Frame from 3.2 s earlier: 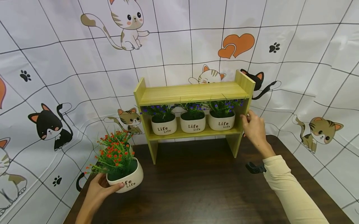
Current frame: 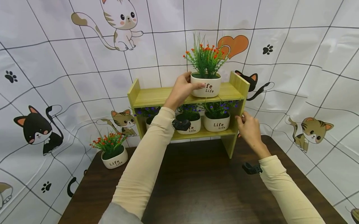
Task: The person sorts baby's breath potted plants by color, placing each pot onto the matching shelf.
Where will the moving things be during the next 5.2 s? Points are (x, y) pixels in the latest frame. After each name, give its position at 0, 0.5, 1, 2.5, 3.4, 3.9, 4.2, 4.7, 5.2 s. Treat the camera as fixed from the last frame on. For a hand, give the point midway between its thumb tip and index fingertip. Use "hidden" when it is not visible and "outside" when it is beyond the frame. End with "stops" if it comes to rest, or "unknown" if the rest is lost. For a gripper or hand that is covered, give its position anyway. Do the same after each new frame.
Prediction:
white pot with orange flowers: (113, 153) (113, 153) (113, 153) (113, 153) (113, 153) (113, 154) (112, 155) (113, 154) (108, 146)
left hand: (196, 77) (198, 79) (183, 75) (91, 132) (101, 156) (109, 157) (110, 157) (111, 157) (106, 147)

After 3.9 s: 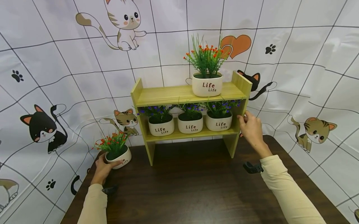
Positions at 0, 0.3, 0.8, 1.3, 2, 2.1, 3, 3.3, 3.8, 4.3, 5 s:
white pot with orange flowers: (116, 152) (116, 153) (116, 153) (112, 144) (112, 126) (112, 124) (117, 101) (124, 94) (136, 81) (152, 74) (165, 72)
left hand: (112, 155) (113, 155) (113, 155) (110, 145) (110, 128) (110, 126) (116, 107) (122, 101) (131, 88) (146, 80) (158, 77)

